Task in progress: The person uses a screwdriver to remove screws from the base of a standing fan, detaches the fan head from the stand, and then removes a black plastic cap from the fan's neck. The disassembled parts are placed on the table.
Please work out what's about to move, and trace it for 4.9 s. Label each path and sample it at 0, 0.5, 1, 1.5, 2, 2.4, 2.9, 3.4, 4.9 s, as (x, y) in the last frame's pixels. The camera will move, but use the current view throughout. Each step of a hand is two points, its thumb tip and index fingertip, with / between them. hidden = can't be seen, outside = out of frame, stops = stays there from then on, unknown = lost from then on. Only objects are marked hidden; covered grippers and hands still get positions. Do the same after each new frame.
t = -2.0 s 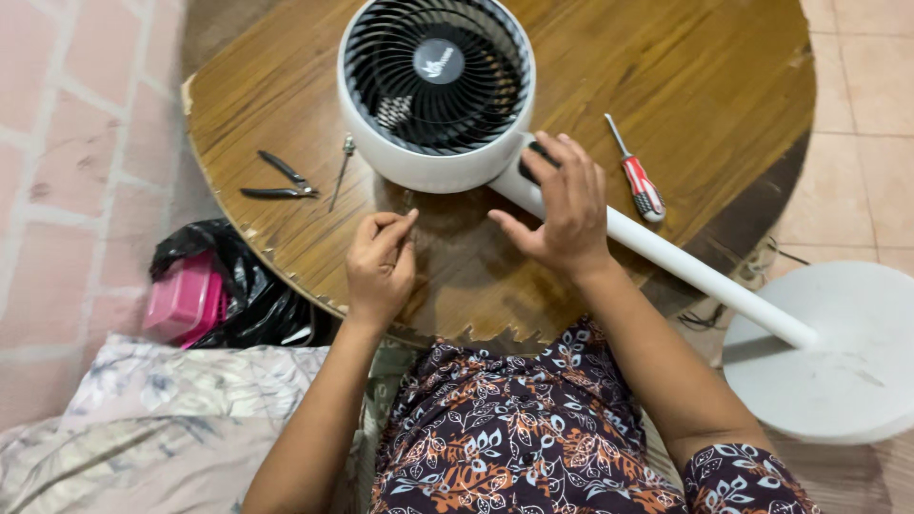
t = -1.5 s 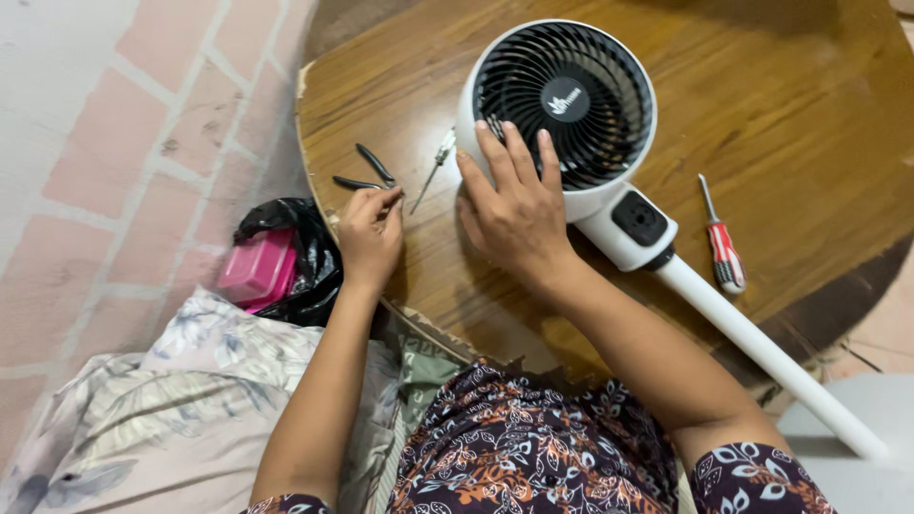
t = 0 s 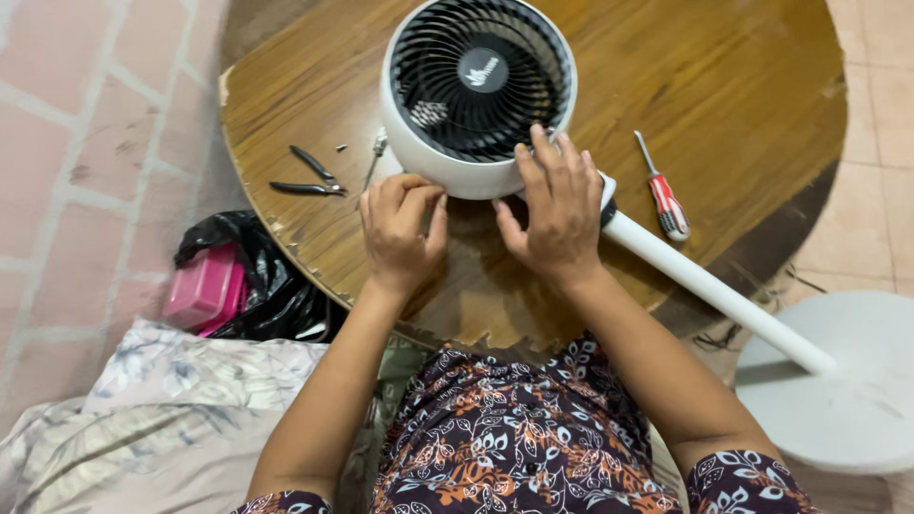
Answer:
white and black fan head: (478, 97) (469, 100) (466, 99) (459, 92) (463, 93) (465, 92) (467, 96) (474, 95) (507, 83)
white fan stand with round base: (793, 344) (802, 345) (807, 351) (821, 345) (824, 350) (846, 339) (904, 227) (871, 174) (727, 76)
left hand: (443, 200)/(438, 190) (567, 248)/(583, 194) (571, 226)/(587, 194) (566, 220)/(582, 193) (570, 225)/(583, 196) (560, 229)/(572, 201) (558, 230)/(570, 204) (554, 230)/(572, 203) (630, 292)/(623, 219)
right hand: (500, 203)/(522, 145) (578, 232)/(616, 176) (586, 235)/(610, 193) (583, 229)/(616, 209) (589, 236)/(615, 203) (598, 260)/(606, 221) (609, 261)/(597, 251) (598, 267)/(592, 264) (609, 246)/(621, 232)

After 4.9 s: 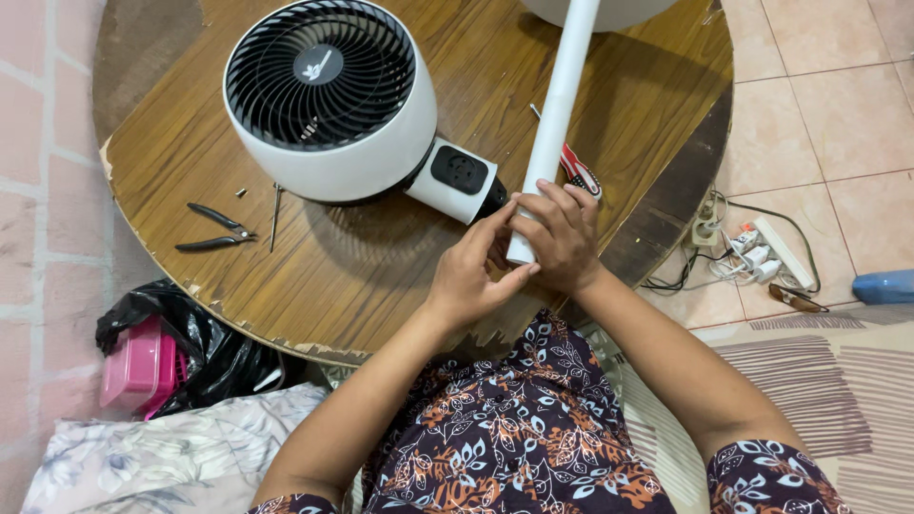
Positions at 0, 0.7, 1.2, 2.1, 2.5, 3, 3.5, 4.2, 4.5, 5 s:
white fan stand with round base: (576, 36) (554, 22) (591, 33) (579, 67) (564, 62) (603, 29) (601, 39) (599, 33) (602, 19) (595, 29)
left hand: (534, 270)/(509, 201) (470, 279)/(467, 219) (459, 267)/(430, 211) (487, 148)/(478, 114) (515, 119)/(479, 70) (543, 133)/(532, 71) (535, 132)/(532, 81) (537, 126)/(535, 84) (535, 127)/(534, 83) (519, 139)/(523, 104)
right hand: (508, 229)/(513, 213) (506, 147)/(512, 130) (522, 90)/(533, 68) (545, 80)/(568, 48) (579, 44)/(583, 6) (581, 20)/outside (585, 24)/(619, 2) (539, 127)/(569, 66) (536, 99)/(574, 45) (543, 130)/(557, 115)

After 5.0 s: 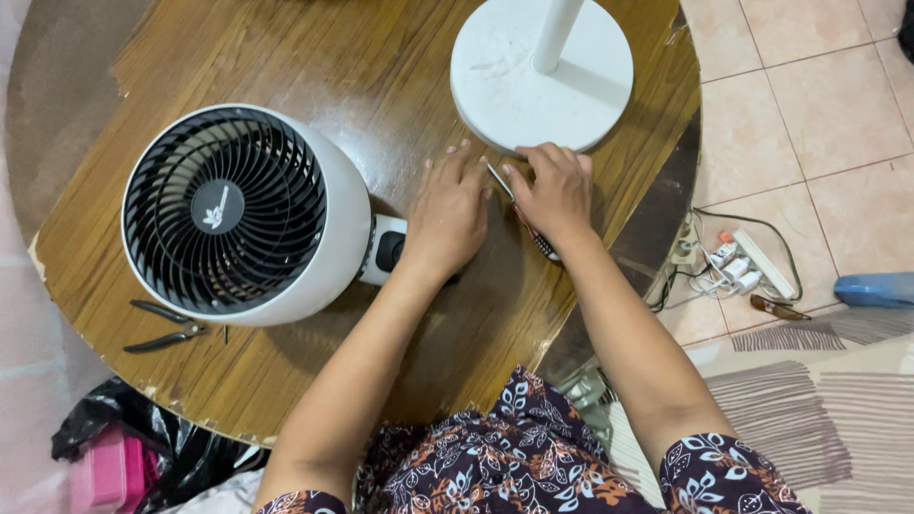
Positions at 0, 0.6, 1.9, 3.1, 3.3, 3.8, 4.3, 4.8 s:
white and black fan head: (249, 216) (249, 216) (286, 194) (248, 209) (242, 214) stops
red and white screwdriver: (524, 217) (526, 203) (471, 278) (455, 330) (439, 330) (441, 312) (445, 308) (464, 281)
left hand: (482, 191)/(482, 157) (435, 292)/(425, 257) (423, 296)/(403, 282) (333, 237)/(397, 231) (303, 223)/(381, 219) (314, 228)/(384, 224) (316, 231)/(388, 223) (330, 221)/(392, 217)
right hand: (507, 172)/(519, 155) (519, 211)/(529, 194) (462, 289)/(473, 264) (465, 328)/(440, 318) (451, 330)/(421, 306) (449, 306)/(414, 284) (454, 302)/(422, 281) (476, 271)/(440, 260)

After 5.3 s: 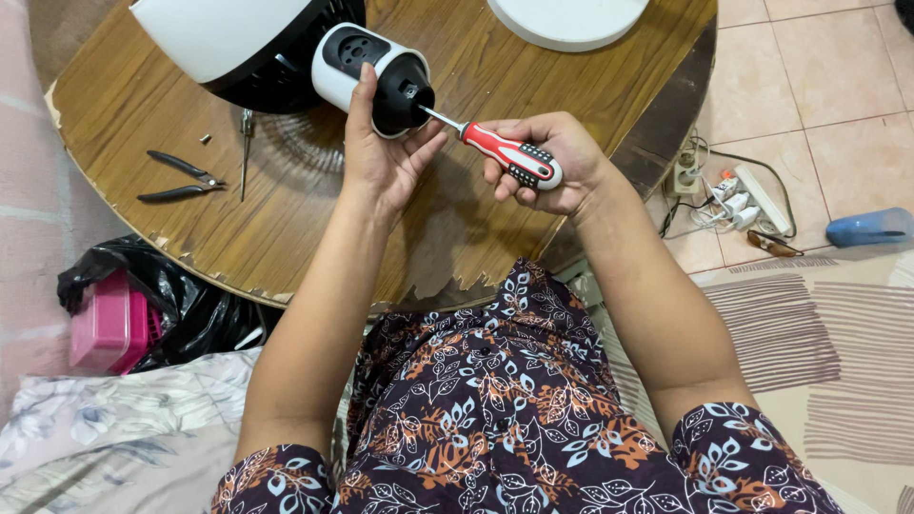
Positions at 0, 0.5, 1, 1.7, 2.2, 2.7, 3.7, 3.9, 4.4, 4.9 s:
white and black fan head: (257, 36) (247, 37) (247, 43) (249, 47) (245, 47) (246, 46) (236, 63) stops
red and white screwdriver: (493, 146) (485, 147) (474, 156) (480, 166) (475, 160) (490, 166) (474, 185) (474, 185) (465, 175) (466, 190)
left hand: (360, 72)/(415, 93) (348, 80)/(406, 95) (335, 87)/(402, 97) (363, 99)/(417, 111) (364, 100)/(416, 107) (372, 111)/(423, 118) (348, 156)/(409, 138) (338, 156)/(408, 136) (361, 149)/(398, 134) (354, 152)/(404, 136)
right hand: (515, 132)/(470, 130) (501, 132)/(460, 131) (477, 131)/(441, 134) (469, 154)/(443, 145) (469, 171)/(466, 139) (488, 152)/(466, 156) (469, 171)/(459, 181) (469, 170)/(455, 179) (460, 180)/(452, 149) (468, 178)/(441, 170)

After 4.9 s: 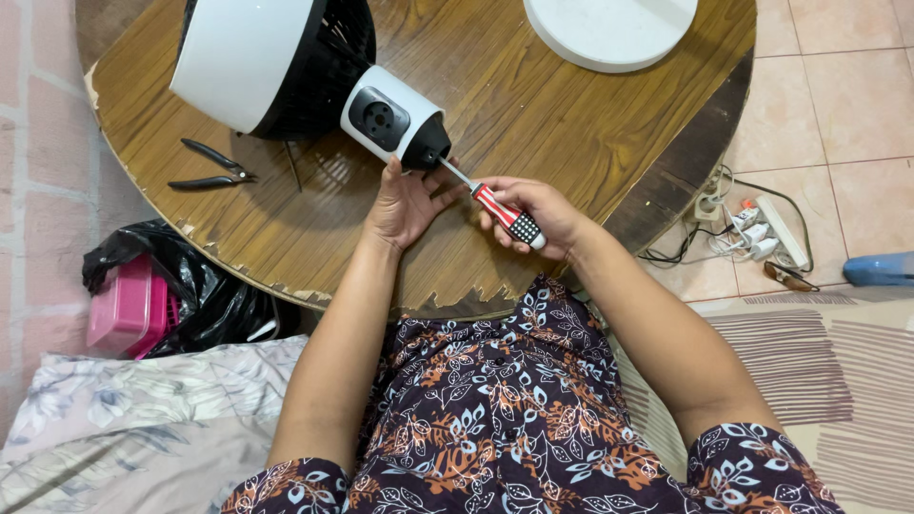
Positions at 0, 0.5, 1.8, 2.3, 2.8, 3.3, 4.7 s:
right hand: (499, 195)/(471, 184) (492, 210)/(483, 171) (505, 194)/(480, 189) (502, 211)/(495, 175) (503, 198)/(479, 198) (487, 215)/(479, 177) (503, 212)/(496, 186)

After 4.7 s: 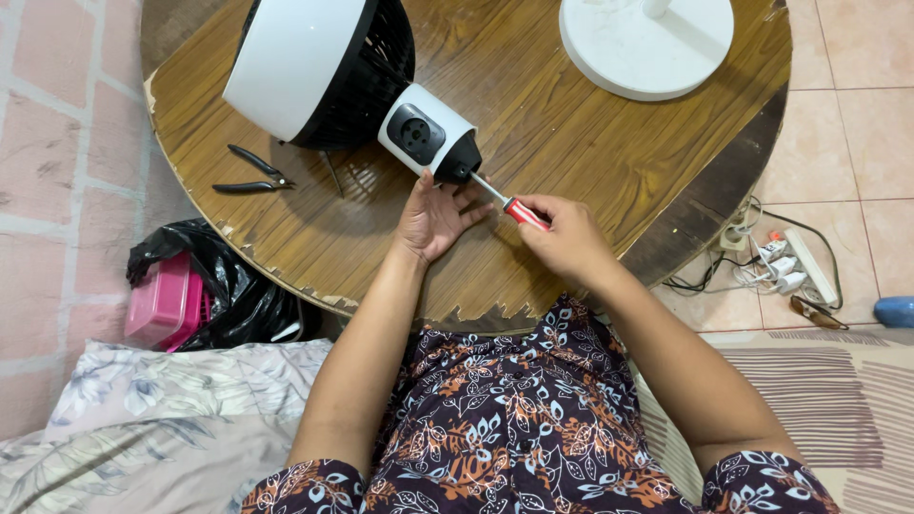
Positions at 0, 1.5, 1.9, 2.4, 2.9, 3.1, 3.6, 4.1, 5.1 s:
right hand: (526, 226)/(521, 200) (525, 230)/(520, 196) (527, 218)/(516, 203) (525, 233)/(521, 198) (534, 216)/(516, 214) (526, 228)/(524, 198) (531, 214)/(513, 219) (530, 229)/(525, 199) (546, 203)/(532, 188)

